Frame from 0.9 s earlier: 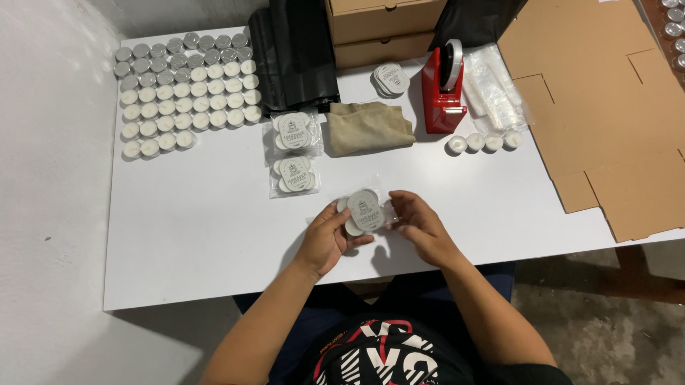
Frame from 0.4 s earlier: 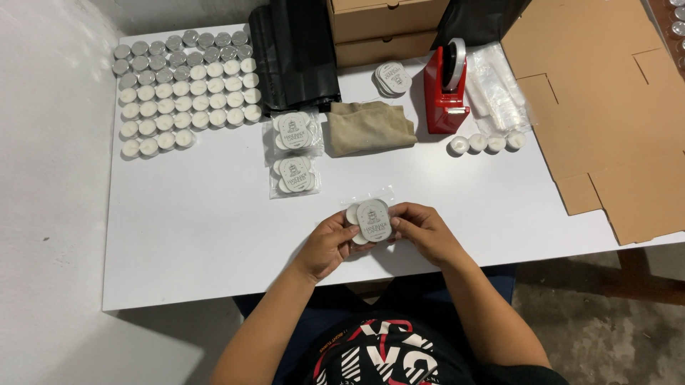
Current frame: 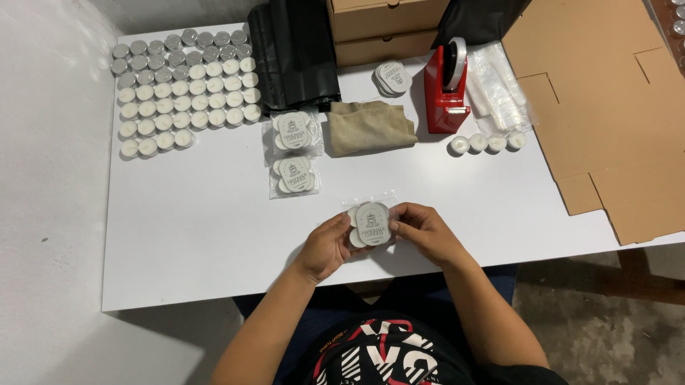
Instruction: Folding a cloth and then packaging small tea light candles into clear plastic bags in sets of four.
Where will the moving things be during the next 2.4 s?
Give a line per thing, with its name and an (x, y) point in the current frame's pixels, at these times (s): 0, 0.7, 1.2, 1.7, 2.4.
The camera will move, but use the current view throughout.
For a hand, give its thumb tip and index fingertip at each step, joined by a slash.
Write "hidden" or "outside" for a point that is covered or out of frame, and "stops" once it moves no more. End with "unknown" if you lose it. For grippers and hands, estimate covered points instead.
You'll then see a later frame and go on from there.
clear bag of tea light candles with label: (369, 224) (369, 217) (374, 211) (374, 212) (292, 174)
left hand: (349, 215)/(369, 212) (355, 234)/(366, 203) (360, 233)/(367, 207) (362, 226)/(366, 203) (283, 180)/(260, 162)
right hand: (387, 224)/(382, 220) (387, 220)/(381, 205) (394, 215)/(386, 196) (396, 220)/(389, 197) (394, 222)/(387, 202)

